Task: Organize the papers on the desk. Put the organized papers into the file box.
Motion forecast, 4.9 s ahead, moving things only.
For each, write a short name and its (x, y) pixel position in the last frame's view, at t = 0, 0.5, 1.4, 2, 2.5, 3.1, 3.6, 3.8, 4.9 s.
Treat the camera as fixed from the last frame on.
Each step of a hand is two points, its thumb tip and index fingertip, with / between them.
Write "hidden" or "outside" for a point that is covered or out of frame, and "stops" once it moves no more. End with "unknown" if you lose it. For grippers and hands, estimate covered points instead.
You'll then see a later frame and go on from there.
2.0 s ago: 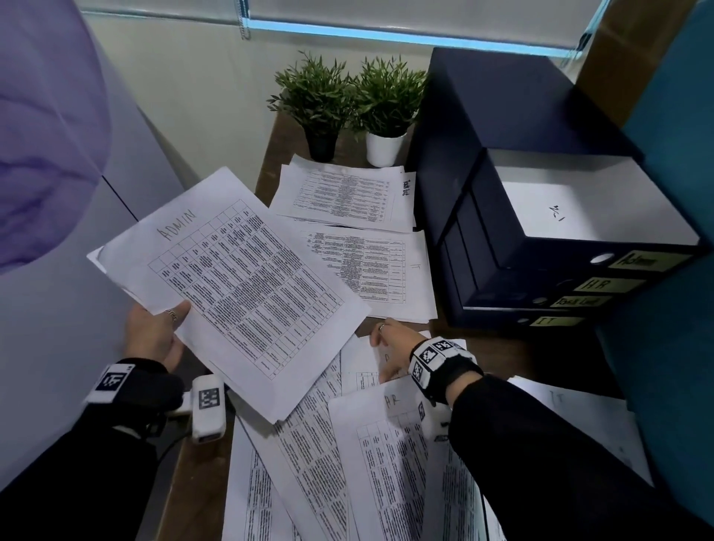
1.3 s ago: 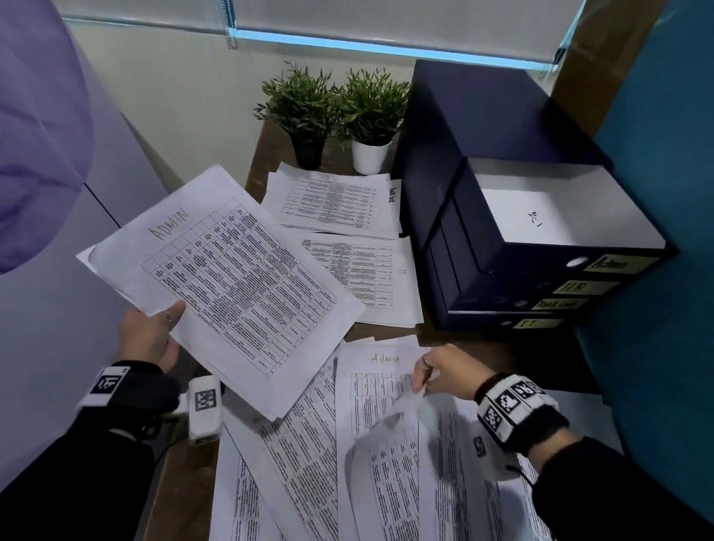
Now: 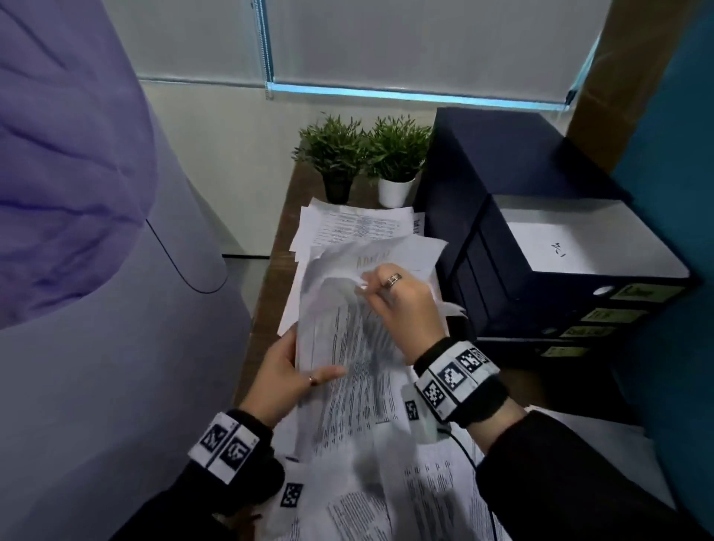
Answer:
stack of papers marked ADMIN: (359, 335) (361, 285) (417, 239) (547, 149) (532, 150) stops
stack of papers marked HR: (608, 457) (608, 457) (608, 457) (608, 457) (608, 457) (608, 457) outside outside outside
left hand: (345, 367)/(329, 329) (308, 283)/(290, 265) (387, 285)/(390, 271) (478, 228)/(470, 206) (436, 372)/(431, 354) (523, 470)/(538, 461) (559, 491)/(568, 480) (589, 517)/(608, 515) (585, 508)/(585, 506)
right hand: (358, 289)/(363, 291) (441, 280)/(443, 257) (475, 369)/(459, 367) (592, 184)/(604, 180) (630, 175)/(626, 177) (587, 445)/(571, 459) (591, 469)/(591, 435) (606, 452)/(594, 420) (587, 443)/(580, 443)

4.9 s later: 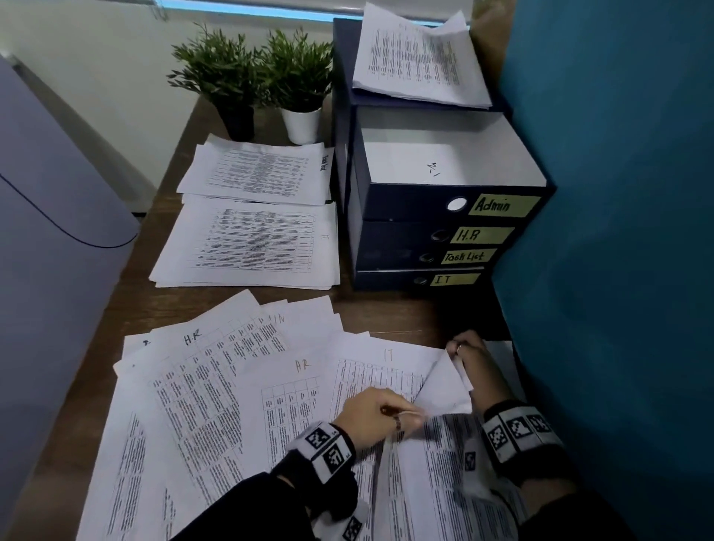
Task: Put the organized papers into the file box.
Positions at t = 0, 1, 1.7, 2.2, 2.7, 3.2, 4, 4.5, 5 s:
stack of papers marked IT: (382, 385) (320, 398) (228, 358) (356, 409) (353, 428) (286, 434) (319, 429) (263, 391) (157, 260)
stack of papers marked HR: (452, 457) (428, 416) (443, 379) stops
left hand: (427, 418)/(427, 416) (302, 327)/(319, 327) (172, 309)/(176, 291) (243, 383)/(240, 358) (210, 344)/(201, 322) (206, 349)/(209, 347) (216, 336)/(217, 336) (107, 286)/(141, 290) (112, 250)/(79, 211)
right hand: (449, 361)/(441, 361) (415, 314)/(408, 314) (273, 312)/(301, 283) (397, 373)/(401, 367) (385, 383)/(394, 378) (322, 381)/(336, 360) (357, 362)/(360, 362) (306, 319)/(321, 309) (240, 228)/(246, 201)

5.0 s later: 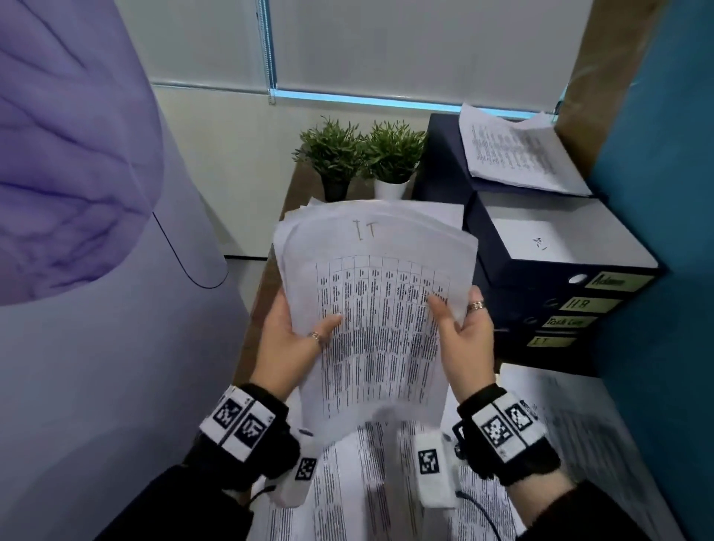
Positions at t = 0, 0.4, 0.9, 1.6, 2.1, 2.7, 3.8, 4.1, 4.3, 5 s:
stack of papers marked IT: (374, 318) (403, 333) (396, 323) (360, 299) stops
left hand: (346, 309)/(312, 275) (362, 370)/(346, 366) (299, 318)/(295, 304) (301, 397)/(285, 363) (294, 396)/(275, 362) (276, 381)/(290, 383) (333, 402)/(343, 395) (334, 396)/(346, 389) (332, 399)/(346, 390) (339, 399)/(342, 378)
right hand: (430, 296)/(440, 276) (429, 356)/(431, 348) (440, 344)/(437, 353) (372, 324)/(367, 331) (389, 368)/(377, 370) (334, 376)/(337, 376) (368, 364)/(377, 347) (374, 393)/(364, 371) (377, 393)/(354, 359) (389, 420)/(367, 374)

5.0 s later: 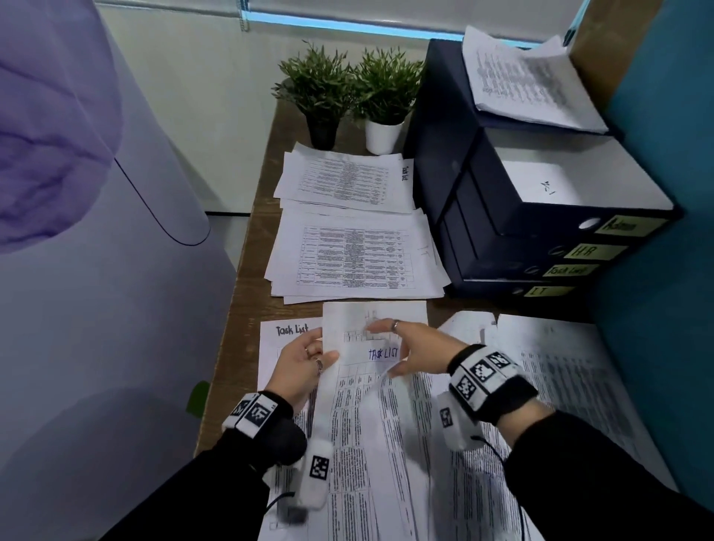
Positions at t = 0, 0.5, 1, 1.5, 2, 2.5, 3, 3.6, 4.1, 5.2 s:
stack of papers marked TASK LIST: (363, 413) (354, 422) (346, 432) (349, 426) (353, 420) (335, 418) (332, 402) (269, 204) (373, 411) (423, 295)
left hand: (336, 355)/(338, 334) (325, 368)/(308, 321) (349, 360)/(362, 370) (337, 358)/(363, 362) (339, 336)/(343, 337) (287, 352)/(275, 352) (280, 328)/(277, 332) (152, 127)/(110, 85) (341, 393)/(341, 371) (386, 335)/(376, 327)
right hand: (388, 374)/(364, 329) (380, 369)/(391, 369) (391, 359)/(407, 370) (397, 375)/(391, 370) (414, 362)/(412, 366) (401, 337)/(394, 356) (394, 341)/(397, 319) (362, 245)/(374, 205) (416, 388)/(425, 360) (454, 349)/(450, 334)

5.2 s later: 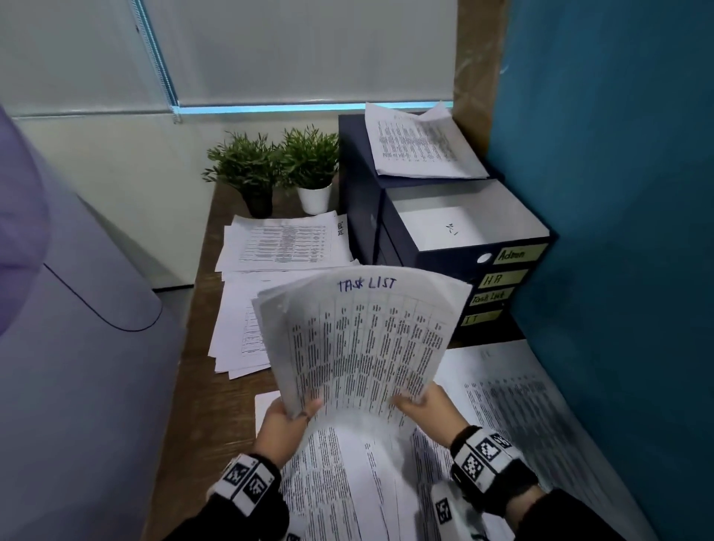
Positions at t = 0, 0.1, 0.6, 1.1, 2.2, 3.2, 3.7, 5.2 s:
stack of papers marked TASK LIST: (359, 346) (367, 348) (351, 298) (279, 238) (286, 244) stops
stack of papers marked HR: (524, 424) (524, 424) hidden hidden hidden (521, 447) (506, 454) (482, 474)
left hand: (322, 395)/(312, 389) (329, 386)/(317, 389) (209, 319)/(205, 305) (276, 428)/(237, 378) (277, 428)/(237, 380) (411, 444)/(401, 413) (385, 436)/(368, 420) (372, 440)/(369, 406)
right hand: (387, 397)/(384, 381) (388, 399)/(390, 385) (365, 332)/(379, 342) (275, 269)/(272, 270) (301, 269)/(296, 271) (497, 422)/(520, 398) (498, 431)/(549, 389) (518, 431)/(527, 430)

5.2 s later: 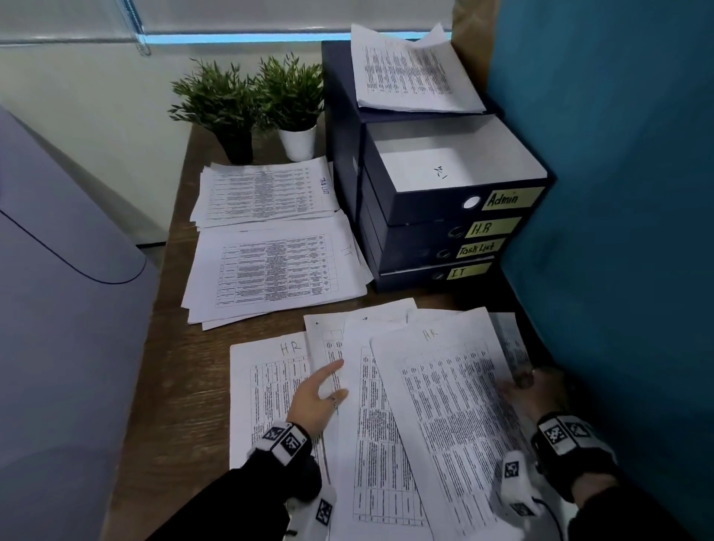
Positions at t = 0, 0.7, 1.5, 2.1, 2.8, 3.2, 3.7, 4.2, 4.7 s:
stack of papers marked HR: (452, 424) (436, 447) (438, 418) (383, 423) (259, 324) (262, 319) (255, 262) (283, 290) (443, 358)
left hand: (346, 390)/(344, 358) (336, 392)/(352, 367) (373, 419)/(387, 410) (268, 393)/(272, 385) (39, 253)/(110, 241) (158, 309)/(132, 241) (186, 272)/(162, 251) (228, 293)/(212, 279) (310, 333)/(302, 331)
right hand: (496, 383)/(506, 382) (469, 399)/(477, 390) (467, 392)/(459, 374) (429, 372)/(430, 366) (331, 250)/(334, 247) (330, 238)/(323, 231) (330, 235)/(330, 213) (323, 295)/(329, 255) (476, 316)/(481, 304)

